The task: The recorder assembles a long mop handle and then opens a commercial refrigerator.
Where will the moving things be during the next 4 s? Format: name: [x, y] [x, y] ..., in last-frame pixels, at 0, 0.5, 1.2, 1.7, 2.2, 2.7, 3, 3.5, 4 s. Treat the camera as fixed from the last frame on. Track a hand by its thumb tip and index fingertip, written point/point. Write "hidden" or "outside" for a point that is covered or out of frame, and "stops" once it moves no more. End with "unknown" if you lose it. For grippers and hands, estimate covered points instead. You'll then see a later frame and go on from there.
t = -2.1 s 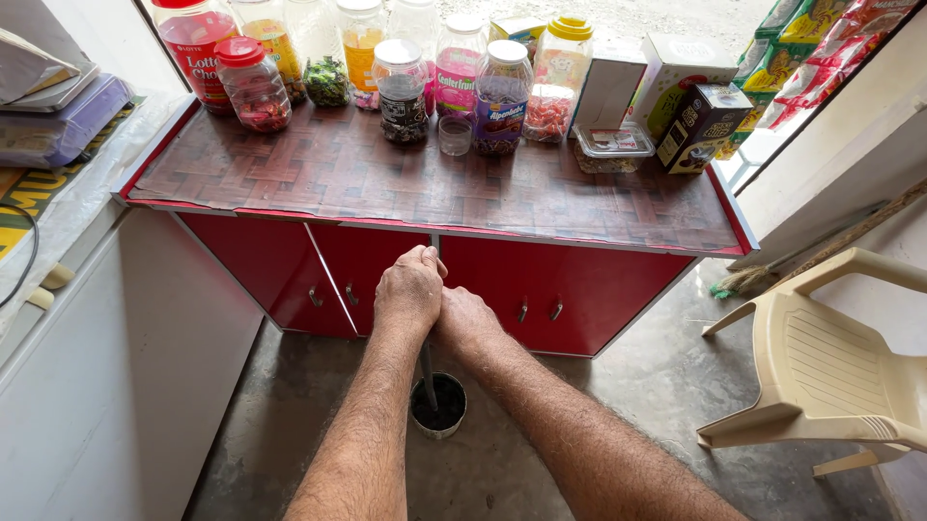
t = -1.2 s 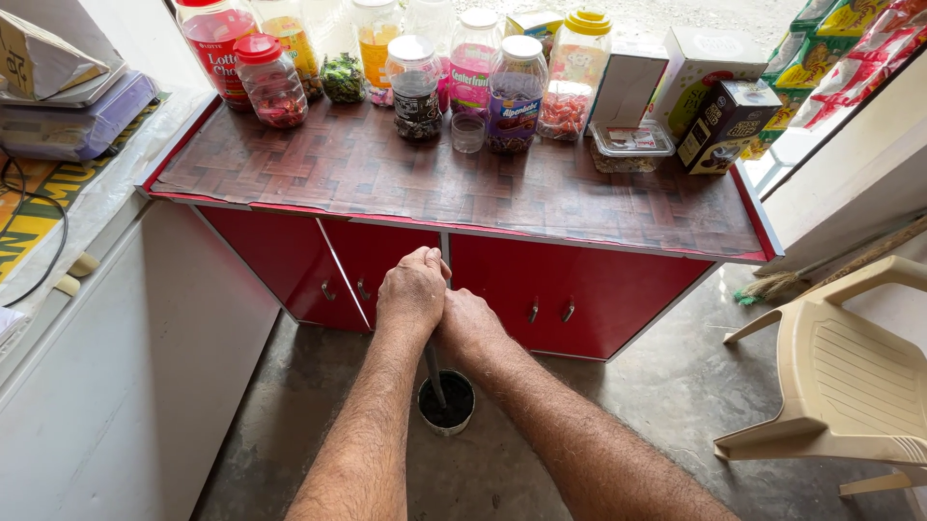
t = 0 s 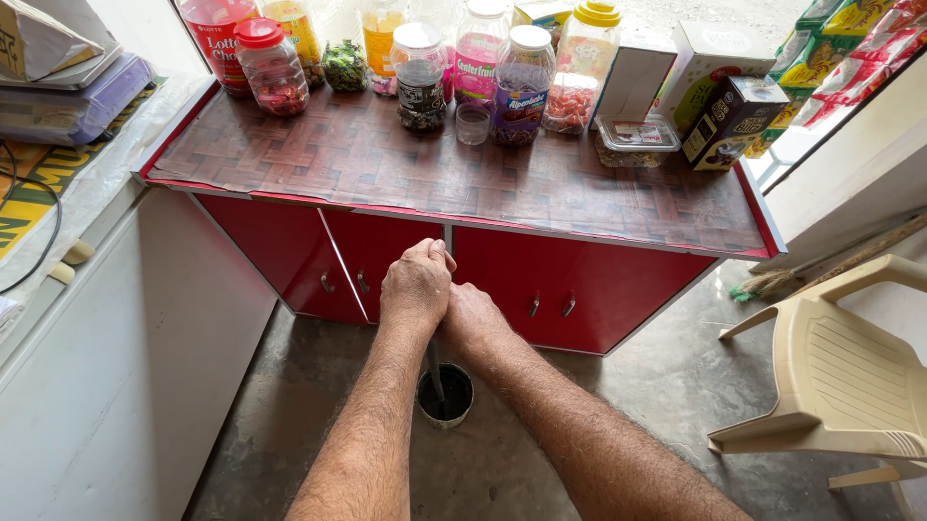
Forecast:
mop with long grey handle and black head: [433, 359] [431, 374] [404, 419] [415, 440] [431, 426] [437, 417] [438, 416] [435, 420] [444, 432]
left hand: [436, 242]/[450, 272] [441, 253]/[453, 282] [413, 291]/[427, 323] [434, 306]/[447, 338] [452, 290]/[461, 321] [453, 287]/[462, 318] [456, 285]/[465, 315] [452, 288]/[463, 318] [454, 295]/[465, 324]
right hand: [426, 337]/[438, 320] [430, 335]/[441, 328] [410, 369]/[420, 371] [418, 400]/[433, 388] [434, 378]/[448, 372] [438, 368]/[453, 362] [439, 369]/[455, 359] [437, 372]/[455, 358] [448, 375]/[454, 369]

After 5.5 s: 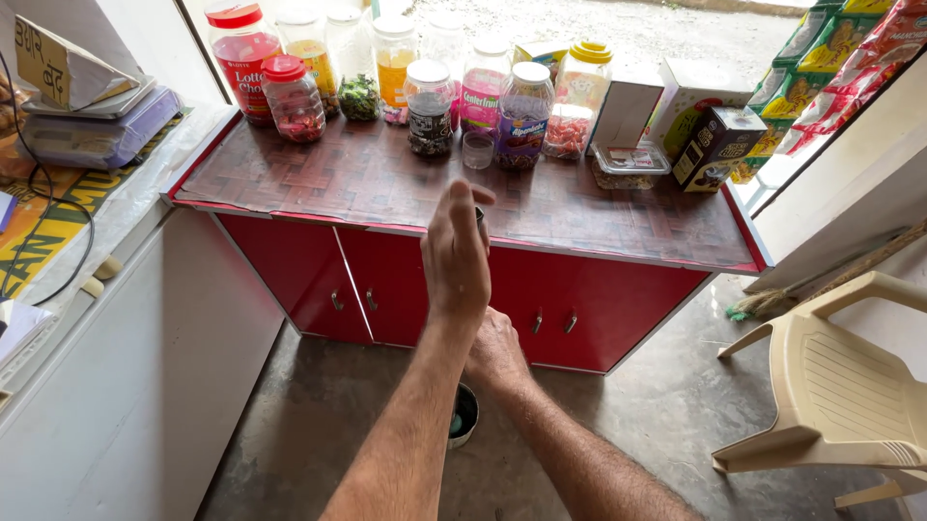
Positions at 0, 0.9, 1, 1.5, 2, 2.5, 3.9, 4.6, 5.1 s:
mop with long grey handle and black head: [461, 362] [455, 367] [453, 370] [452, 372] [444, 402] [445, 388] [356, 482] outside outside
left hand: [453, 193]/[485, 216] [457, 229]/[476, 255] [454, 220]/[472, 250] [453, 209]/[472, 242] [434, 181]/[457, 224] [430, 97]/[455, 171] unknown
right hand: [437, 344]/[455, 330] [445, 311]/[453, 301] [441, 319]/[449, 300] [435, 323]/[446, 308] [423, 321]/[429, 313] [418, 292]/[428, 297] [307, 366]/[309, 339] outside outside

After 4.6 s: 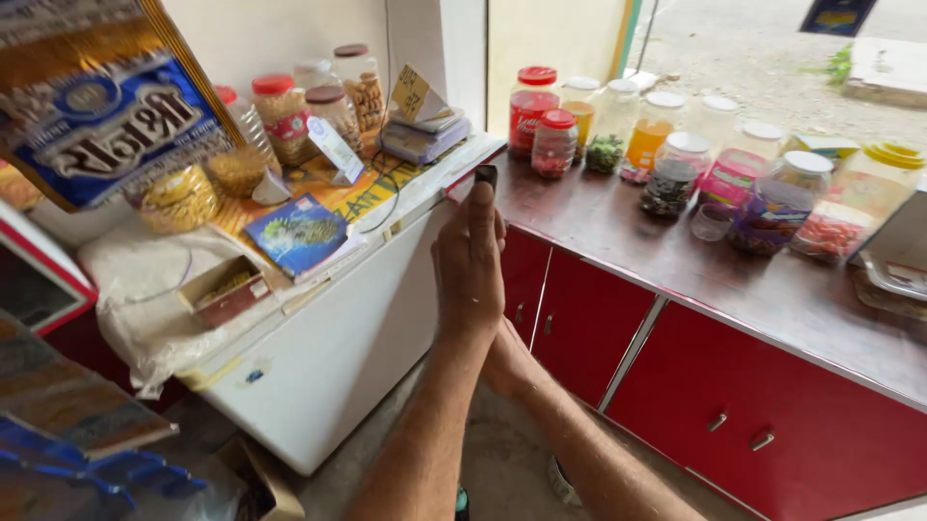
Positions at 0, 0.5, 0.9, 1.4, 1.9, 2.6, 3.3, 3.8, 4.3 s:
mop with long grey handle and black head: [466, 412] [402, 458] [402, 476] outside outside outside hidden hidden hidden
left hand: [483, 182]/[490, 237] [342, 273]/[377, 320] [296, 330]/[343, 365] outside outside unknown
right hand: [452, 326]/[449, 308] [369, 388]/[383, 401] [338, 434]/[335, 407] outside outside outside unknown

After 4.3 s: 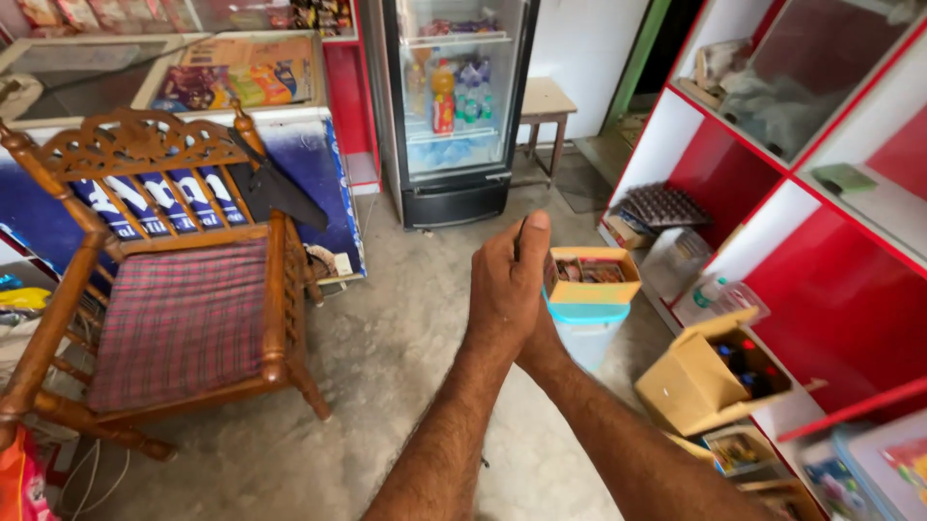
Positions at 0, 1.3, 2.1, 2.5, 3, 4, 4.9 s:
mop with long grey handle and black head: [492, 398] [469, 148] [537, 82] [549, 63] [539, 118] [542, 104] [558, 99]
left hand: [539, 216]/[534, 263] [494, 35]/[487, 80] outside/[563, 13] outside [574, 78]/[568, 95] [559, 88]/[561, 97] [581, 87]/[576, 90]
right hand: [472, 315]/[484, 287] [465, 151]/[481, 132] [535, 79]/[547, 67] [560, 74]/[571, 65] [558, 127]/[565, 136] [561, 83]/[564, 85] [574, 73]/[575, 69]

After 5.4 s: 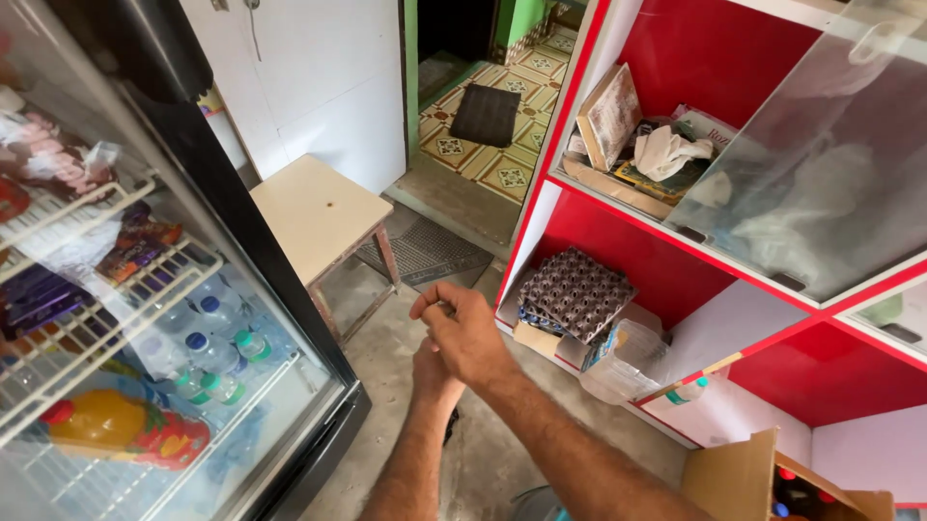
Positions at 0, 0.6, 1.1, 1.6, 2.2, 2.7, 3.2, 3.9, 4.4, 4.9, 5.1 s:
mop with long grey handle and black head: [446, 369] [436, 280] [428, 252] [416, 261] [444, 232] [412, 240] [433, 223] [429, 223] [419, 221] [415, 246] [416, 237]
left hand: [476, 342]/[456, 334] [491, 264]/[474, 250] [473, 244]/[463, 251] [451, 252]/[440, 253] [476, 225]/[472, 237] [445, 236]/[437, 254] [472, 220]/[460, 232] [472, 207]/[466, 217] [451, 219]/[442, 237] [441, 235]/[439, 242] [446, 229]/[438, 241]
right hand: [430, 316]/[420, 318] [441, 221]/[431, 224] [444, 200]/[433, 204] [426, 195]/[421, 213] [459, 163]/[472, 195] [424, 173]/[443, 203] [443, 146]/[458, 181] [436, 154]/[442, 184] [420, 143]/[438, 180] [402, 173]/[416, 214] [410, 158]/[422, 201]

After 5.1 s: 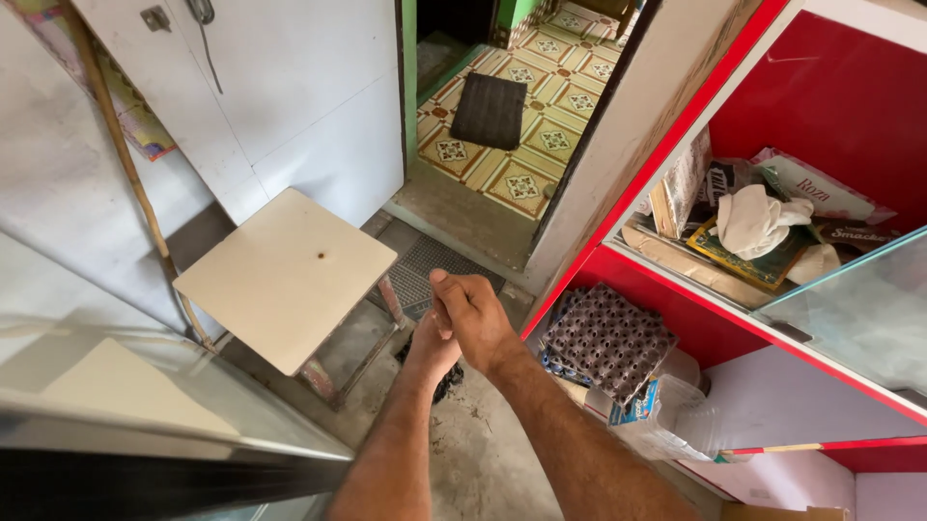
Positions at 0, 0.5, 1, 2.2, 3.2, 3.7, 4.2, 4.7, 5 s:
mop with long grey handle and black head: [439, 347] [428, 357] [425, 367] [516, 278] [504, 316] [491, 361] [486, 339] [487, 259] [460, 279]
left hand: [472, 317]/[461, 325] [453, 326]/[447, 337] [468, 335]/[453, 327] [541, 234]/[530, 222] [545, 298]/[528, 304] [506, 350]/[495, 363] [507, 314]/[489, 342] [495, 215]/[489, 257] [467, 264]/[461, 276]
right hand: [435, 270]/[451, 322] [415, 285]/[421, 337] [430, 310]/[434, 348] [493, 190]/[503, 216] [520, 229]/[530, 272] [492, 288]/[502, 325] [496, 238]/[506, 298] [608, 61]/[587, 168] [535, 180]/[524, 243]

